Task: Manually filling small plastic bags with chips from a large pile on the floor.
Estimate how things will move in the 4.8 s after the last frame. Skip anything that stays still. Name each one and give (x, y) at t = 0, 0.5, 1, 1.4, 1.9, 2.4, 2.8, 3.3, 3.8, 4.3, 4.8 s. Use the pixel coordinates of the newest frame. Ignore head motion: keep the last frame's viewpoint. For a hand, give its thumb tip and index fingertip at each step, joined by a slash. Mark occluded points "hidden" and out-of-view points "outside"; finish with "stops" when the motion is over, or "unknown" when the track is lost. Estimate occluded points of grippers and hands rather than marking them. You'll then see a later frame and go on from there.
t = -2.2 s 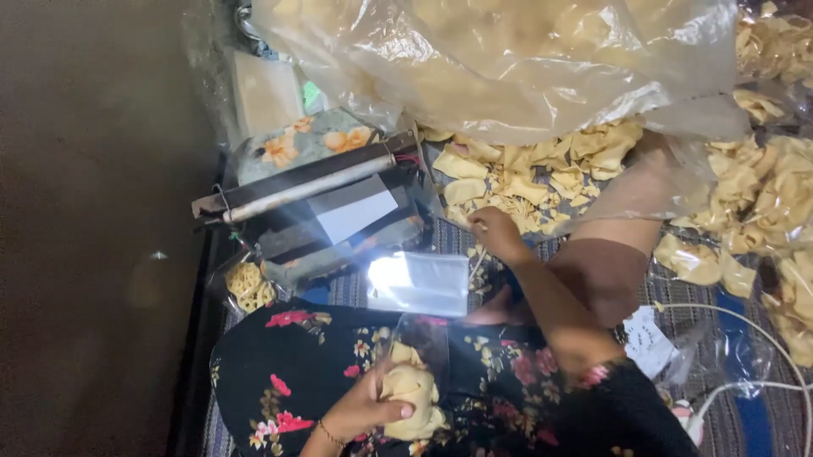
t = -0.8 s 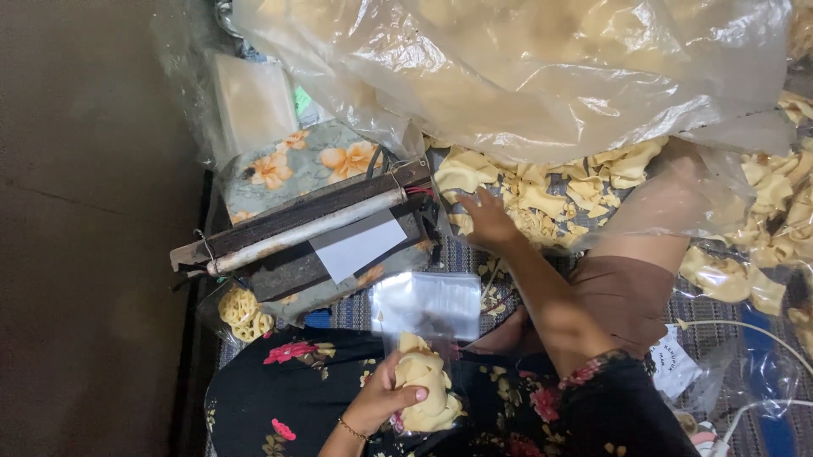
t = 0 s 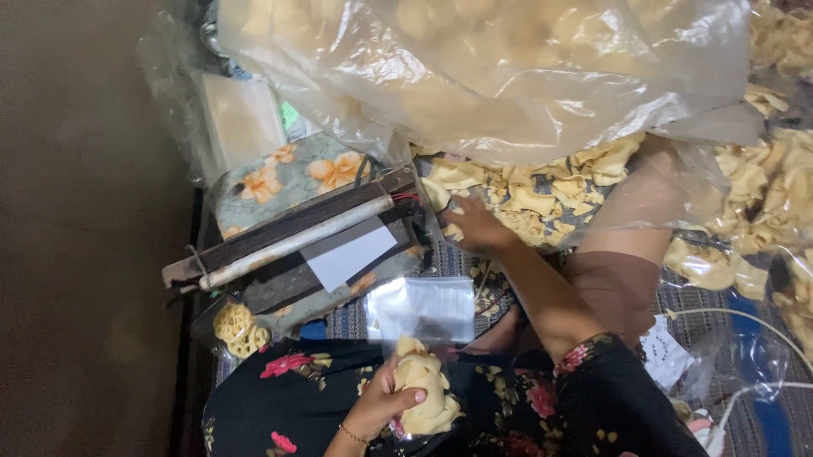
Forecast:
small clear plastic bag of chips: (423, 386) (414, 387) (405, 389) (442, 352) (441, 421) (434, 447) (418, 444) (413, 438) (414, 418) (407, 399) (360, 337)
few pale yellow chips: (453, 231) (471, 232) (482, 276) (511, 402) outside hidden hidden hidden hidden hidden hidden
right hand: (460, 242)/(440, 215) (452, 246)/(446, 242) (471, 214)/(465, 213) (490, 280)/(485, 271) (471, 432)/(449, 417) (461, 416)/(446, 400) (468, 380)/(457, 373) (468, 408)/(479, 418) (476, 430)/(471, 415) (432, 354)/(423, 346) (381, 252)/(379, 249)

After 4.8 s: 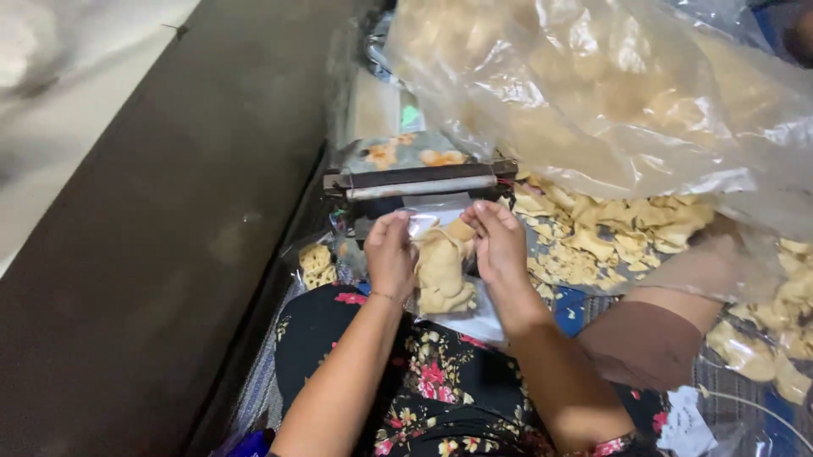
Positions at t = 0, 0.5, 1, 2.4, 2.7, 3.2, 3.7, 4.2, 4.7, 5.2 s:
small clear plastic bag of chips: (443, 264) (434, 255) (434, 273) (618, 389) hidden hidden hidden hidden hidden hidden
small clear plastic bag for chips: hidden hidden hidden hidden hidden hidden (448, 300) (461, 354) (468, 342) (494, 329)
handful of pale yellow chips: hidden hidden hidden hidden hidden hidden hidden (615, 236) (613, 230) (623, 261)
left hand: (402, 217)/(402, 219) (392, 204)/(394, 205) (400, 234)/(403, 236) (520, 350)/(507, 355) (467, 312)/(459, 298) (437, 305)/(425, 278) (423, 299)/(425, 273) (435, 304)/(434, 294) (443, 304)/(452, 301) (460, 307)/(476, 276)
right hand: (479, 207)/(478, 205) (470, 197)/(471, 196) (478, 222)/(479, 214) (621, 390)/(589, 350) (667, 256)/(673, 234) (622, 223)/(637, 228) (593, 250)/(616, 219) (582, 255)/(604, 225) (615, 240)/(619, 227) (635, 249)/(642, 245)

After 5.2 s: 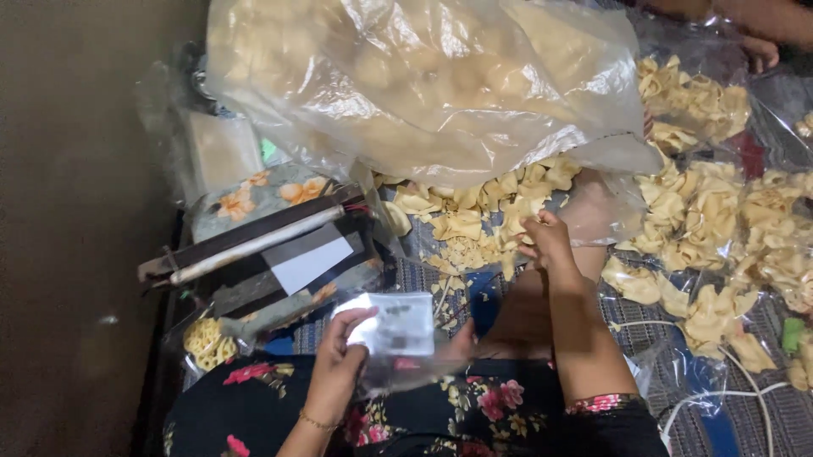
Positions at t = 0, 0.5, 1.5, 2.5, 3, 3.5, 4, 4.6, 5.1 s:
small clear plastic bag for chips: (404, 366) (428, 346) (390, 344) (409, 352) (414, 337) (409, 358) (400, 345) (392, 350) (392, 413)
handful of pale yellow chips: (520, 235) (428, 285) (421, 315) (414, 340) (424, 334) (429, 360) (410, 337) (391, 342) (393, 414)
left hand: (363, 356)/(371, 316) (397, 328)/(403, 335) (364, 333)/(377, 326) (383, 363)/(396, 324) (398, 356)/(406, 315) (377, 359)/(382, 343) (373, 358)/(380, 332) (385, 359)/(384, 305) (379, 351)/(359, 300)
right hand: (524, 221)/(531, 214) (428, 302)/(436, 287) (430, 354)/(430, 338) (419, 377)/(419, 334) (430, 355)/(434, 312) (432, 382)/(432, 344) (417, 355)/(413, 321) (412, 349)/(397, 323) (410, 353)/(403, 354)

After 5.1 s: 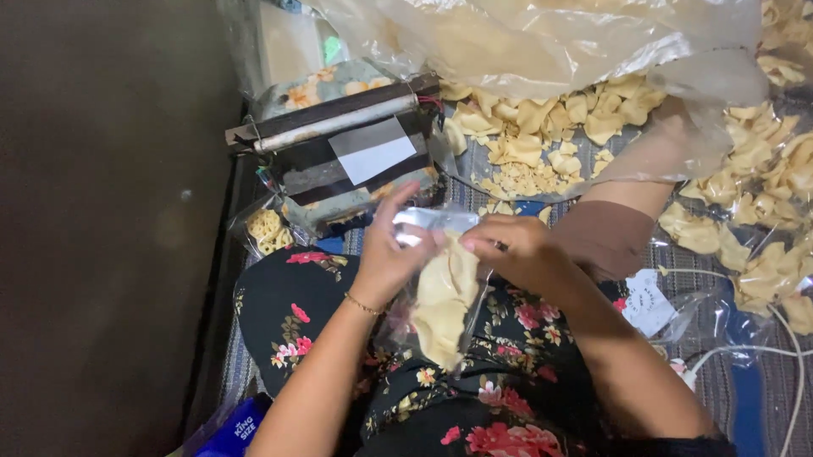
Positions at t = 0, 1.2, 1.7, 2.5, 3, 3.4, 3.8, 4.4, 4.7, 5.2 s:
small clear plastic bag for chips: (443, 298) (438, 309) (438, 242) (443, 334) (432, 325) (431, 327) (430, 327) (403, 292) (406, 275) (415, 247)
handful of pale yellow chips: (443, 301) (436, 311) (438, 242) hidden hidden hidden hidden hidden hidden hidden
large pale yellow chip: hidden (502, 148) (509, 143) (465, 298) (441, 293) hidden hidden hidden hidden hidden
left hand: (438, 243)/(421, 198) (433, 331)/(441, 294) (441, 271)/(428, 214) (443, 343)/(451, 286) (441, 306)/(441, 270) (436, 284)/(441, 276) (432, 291)/(441, 277) (405, 304)/(403, 265) (407, 287)/(405, 252) (426, 270)/(409, 227)
right hand: (470, 245)/(462, 247) (493, 171)/(490, 144) (534, 139)/(532, 128) (484, 277)/(471, 282) (463, 279)/(449, 285) (461, 272)/(446, 276) (450, 279)/(450, 281) (538, 176)/(533, 165) (552, 165)/(559, 145) (555, 140)/(555, 132)

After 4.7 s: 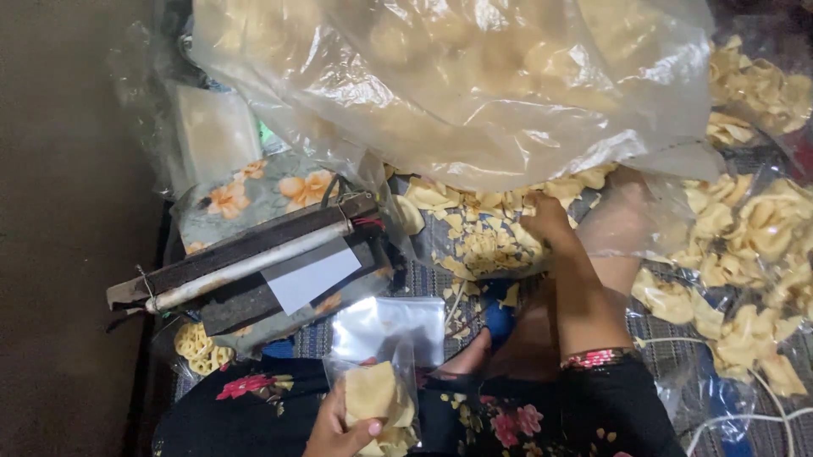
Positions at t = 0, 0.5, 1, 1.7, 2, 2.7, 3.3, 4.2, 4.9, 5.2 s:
small clear plastic bag for chips: (375, 401) (382, 369) (421, 336) (422, 374) (423, 393) (411, 410) (407, 432) (411, 410) (397, 414) (380, 389)
small bunch of chip pieces: (527, 209) (535, 204) (430, 340) (406, 406) hidden hidden hidden hidden hidden hidden
left hand: (377, 423)/(372, 366) (397, 400)/(373, 341) (427, 381)/(395, 322) outside/(402, 371) outside/(407, 365) (378, 434)/(380, 373) (371, 430)/(381, 415) (366, 429)/(372, 404) outside/(319, 453) outside
right hand: (528, 221)/(532, 197) (528, 198)/(527, 189) (442, 339)/(422, 336) (427, 447)/(402, 425) (417, 454)/(415, 447) (412, 412)/(410, 389) outside/(382, 367) (439, 379)/(431, 378) (428, 455)/(431, 443) (394, 435)/(386, 428)

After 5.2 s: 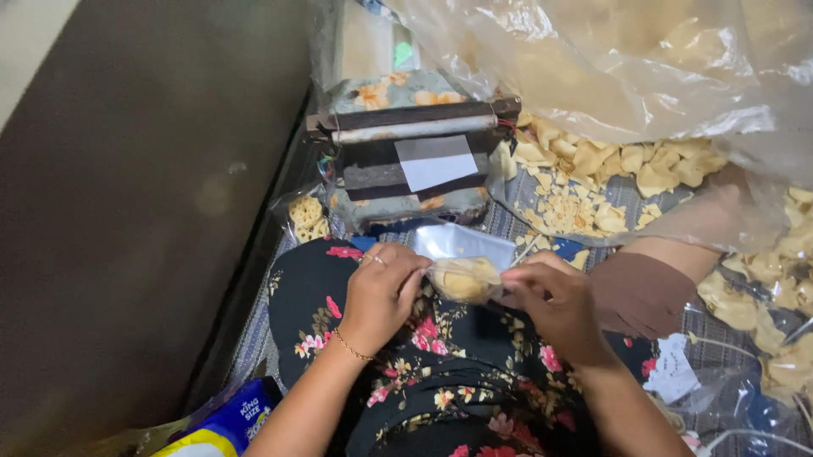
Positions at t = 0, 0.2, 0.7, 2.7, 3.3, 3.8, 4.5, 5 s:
small clear plastic bag for chips: (465, 279) (458, 242) (430, 202) outside hidden hidden hidden hidden
left hand: (419, 266)/(430, 263) (411, 225)/(413, 228) (382, 156)/(384, 156) (478, 289)/(474, 256) (471, 293)/(467, 260) (426, 262)/(424, 246) (420, 254)/(413, 242) (437, 263)/(435, 242)
right hand: (500, 283)/(498, 273) (489, 212)/(487, 209) (465, 146)/(466, 147) (655, 201)/(641, 179) (611, 161)/(606, 161) (594, 171)/(601, 171) (587, 196)/(589, 164) (571, 190)/(577, 170)

